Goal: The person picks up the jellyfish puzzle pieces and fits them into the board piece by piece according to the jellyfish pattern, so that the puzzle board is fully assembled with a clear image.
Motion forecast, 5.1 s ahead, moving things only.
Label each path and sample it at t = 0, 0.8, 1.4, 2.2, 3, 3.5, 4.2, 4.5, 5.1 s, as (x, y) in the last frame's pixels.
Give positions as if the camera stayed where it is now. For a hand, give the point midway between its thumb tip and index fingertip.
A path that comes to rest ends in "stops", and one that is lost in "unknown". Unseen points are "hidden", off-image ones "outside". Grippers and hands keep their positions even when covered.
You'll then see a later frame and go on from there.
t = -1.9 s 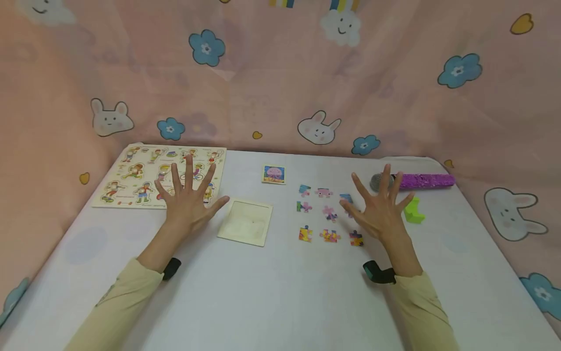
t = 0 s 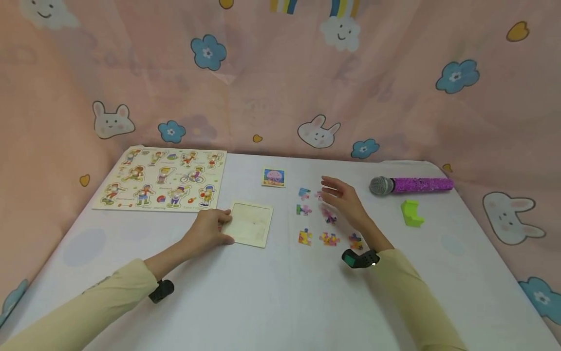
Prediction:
blue and pink corner jigsaw piece: (304, 193) (304, 193) (304, 191) (300, 196) (273, 203) (254, 205) (244, 206) stops
right hand: (329, 186) (316, 191) (317, 189) (313, 192) (288, 198) (269, 200) (258, 203) (256, 202) (262, 200)

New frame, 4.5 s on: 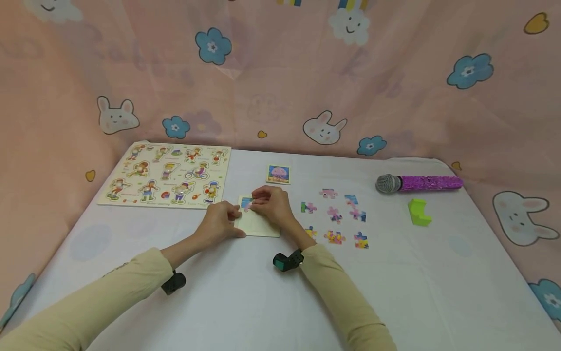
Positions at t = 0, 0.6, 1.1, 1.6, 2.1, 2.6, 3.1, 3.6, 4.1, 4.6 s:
pink edge jigsaw piece: (329, 193) (329, 193) (329, 193) (329, 193) (329, 193) (329, 192) (328, 192) (306, 193) (278, 197) (265, 201)
right hand: (260, 200) (267, 198) (300, 187) (333, 186) (341, 193) (342, 190) (342, 189) (321, 191) (293, 194) (279, 198)

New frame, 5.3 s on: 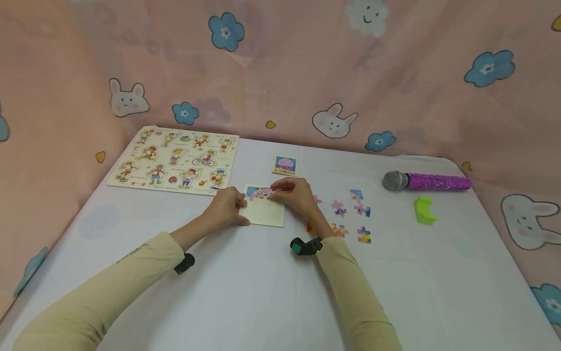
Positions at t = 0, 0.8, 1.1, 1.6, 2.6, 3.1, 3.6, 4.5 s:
right hand: (279, 190) (277, 192) (277, 192) (277, 192) (288, 188) (321, 184) (356, 187) (367, 192)

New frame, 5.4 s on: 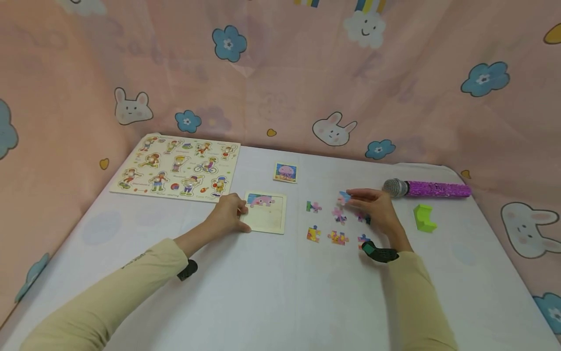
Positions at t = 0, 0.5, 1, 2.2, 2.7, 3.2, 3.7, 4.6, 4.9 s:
blue and pink corner jigsaw piece: (345, 198) (335, 196) (322, 195) (291, 195) (282, 199) (278, 200) stops
right hand: (356, 196) (346, 195) (334, 194) (302, 191) (294, 196) (288, 198) (287, 201) (290, 196) (300, 192)

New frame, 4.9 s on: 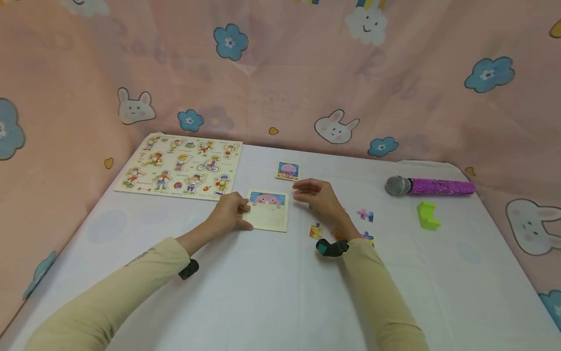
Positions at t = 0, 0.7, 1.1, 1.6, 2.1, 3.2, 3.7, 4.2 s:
green and pink jigsaw piece: (311, 206) (311, 206) (311, 206) (316, 205) (316, 205) (308, 203) (299, 203) (286, 202)
right hand: (302, 190) (337, 187) (333, 199) (327, 204) (326, 204) (321, 201) (312, 201) (299, 199)

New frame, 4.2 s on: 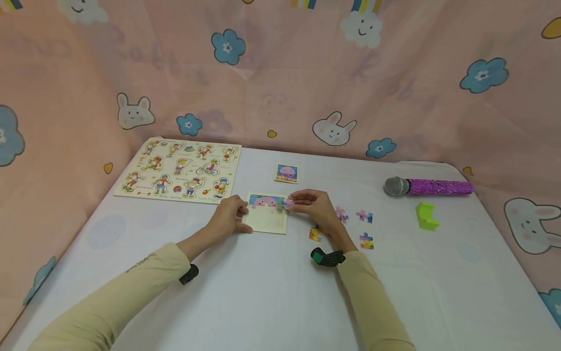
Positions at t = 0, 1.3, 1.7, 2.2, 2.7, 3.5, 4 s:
green and pink jigsaw piece: (285, 204) (257, 207) stops
right hand: (298, 201) (270, 205) (267, 207) stops

